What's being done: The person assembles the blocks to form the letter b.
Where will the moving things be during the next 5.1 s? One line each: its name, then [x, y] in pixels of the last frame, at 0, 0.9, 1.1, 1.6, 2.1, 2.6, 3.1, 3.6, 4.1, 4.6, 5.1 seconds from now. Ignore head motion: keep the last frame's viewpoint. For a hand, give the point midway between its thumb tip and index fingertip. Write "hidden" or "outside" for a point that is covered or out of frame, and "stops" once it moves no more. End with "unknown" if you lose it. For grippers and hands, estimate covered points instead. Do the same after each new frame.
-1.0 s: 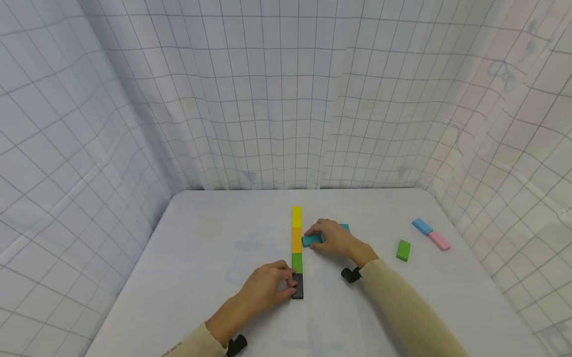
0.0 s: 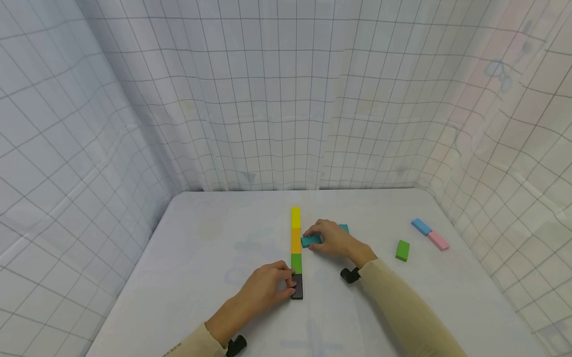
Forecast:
teal block: [344, 229] [344, 229] [344, 229] [344, 229] [346, 231] [345, 233] [341, 238] [338, 242] stops
right hand: [297, 242] [308, 238] [314, 236] [327, 230] [331, 231] [332, 233] [327, 237] [323, 241] stops

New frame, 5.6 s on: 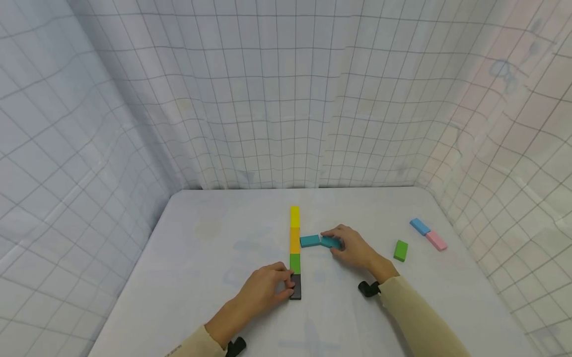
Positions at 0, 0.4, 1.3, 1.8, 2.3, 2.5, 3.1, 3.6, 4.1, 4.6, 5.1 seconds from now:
right hand: [317, 241] [317, 242] [318, 242] [325, 245] [337, 249] [343, 248] [361, 245] [377, 243] [388, 247] [389, 253] [389, 254]

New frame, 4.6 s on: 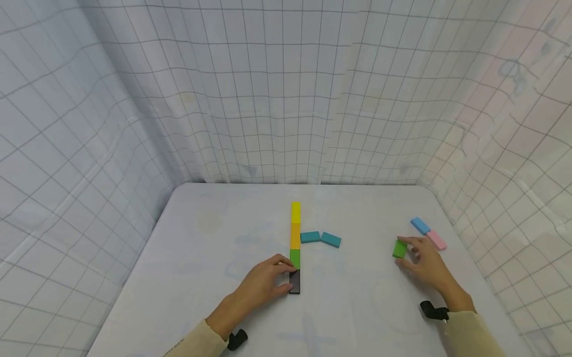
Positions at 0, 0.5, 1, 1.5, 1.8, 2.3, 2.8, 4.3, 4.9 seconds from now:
green block: [399, 249] [399, 249] [398, 250] [394, 249] [389, 250] [378, 252] [366, 254] [347, 258] [345, 257]
right hand: [388, 251] [388, 252] [387, 252] [384, 251] [380, 252] [369, 253] [357, 254] [337, 259] [336, 258]

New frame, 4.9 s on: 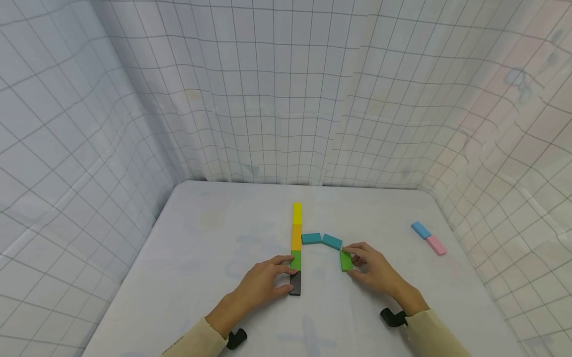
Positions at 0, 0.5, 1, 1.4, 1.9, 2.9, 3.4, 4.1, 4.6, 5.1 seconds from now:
right hand: [337, 261] [336, 259] [336, 259] [336, 259] [336, 259] [339, 259] [357, 249] [389, 235] [404, 230] [403, 232]

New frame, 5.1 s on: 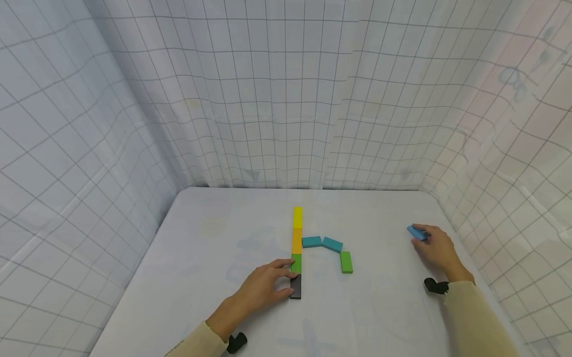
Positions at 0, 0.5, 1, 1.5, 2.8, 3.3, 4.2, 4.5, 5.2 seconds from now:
light blue block: [417, 233] [412, 236] [405, 237] [400, 238] [374, 243] [365, 247] [349, 258] [343, 262] [333, 272]
right hand: [404, 233] [400, 235] [395, 236] [388, 237] [364, 242] [354, 246] [337, 257] [331, 261] [320, 273]

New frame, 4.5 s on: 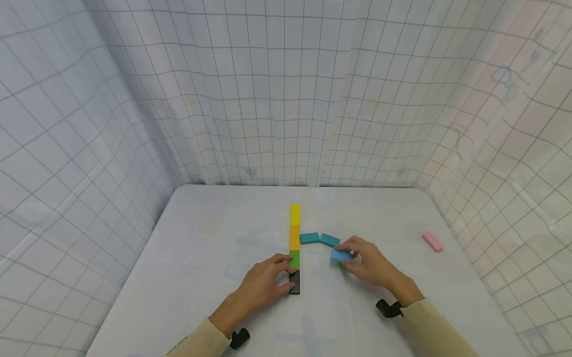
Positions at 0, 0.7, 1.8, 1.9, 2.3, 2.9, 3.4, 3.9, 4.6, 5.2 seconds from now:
light blue block: [341, 257] [331, 267] [316, 283] [315, 283] stops
right hand: [329, 257] [318, 268] [303, 282] [303, 283] [301, 285] [300, 286] [299, 286] [303, 282] [328, 266] [352, 255]

